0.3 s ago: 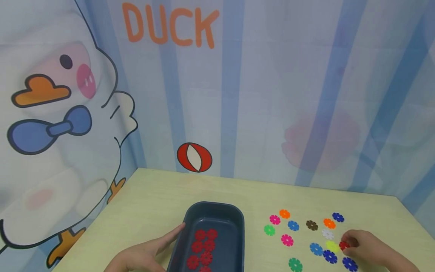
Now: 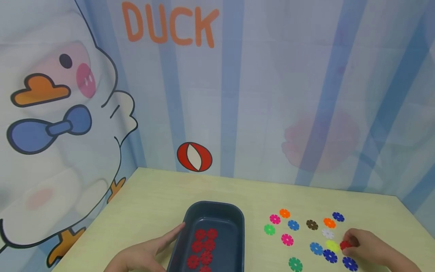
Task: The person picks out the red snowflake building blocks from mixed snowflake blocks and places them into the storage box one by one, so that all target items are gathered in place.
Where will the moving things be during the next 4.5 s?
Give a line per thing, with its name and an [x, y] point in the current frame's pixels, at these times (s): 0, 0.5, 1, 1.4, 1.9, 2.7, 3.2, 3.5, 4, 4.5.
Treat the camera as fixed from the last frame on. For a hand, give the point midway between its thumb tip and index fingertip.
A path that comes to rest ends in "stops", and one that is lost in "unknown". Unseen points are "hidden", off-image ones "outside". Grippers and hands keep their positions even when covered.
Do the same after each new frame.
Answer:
red snowflake block: [345, 245] [346, 244] [342, 240] [315, 236] [276, 245] [225, 266] hidden hidden hidden hidden
right hand: [331, 239] [332, 238] [329, 230] [305, 226] [271, 234] [224, 256] [217, 263] [215, 265] [218, 268] [218, 270]

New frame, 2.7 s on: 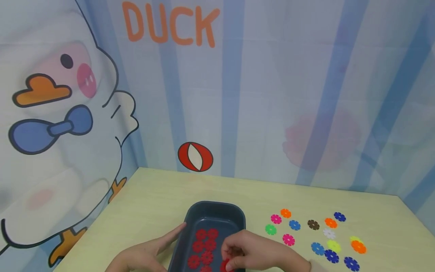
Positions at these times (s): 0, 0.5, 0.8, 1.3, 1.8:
right hand: [225, 255] [218, 262] [217, 264] [220, 268] [219, 270]

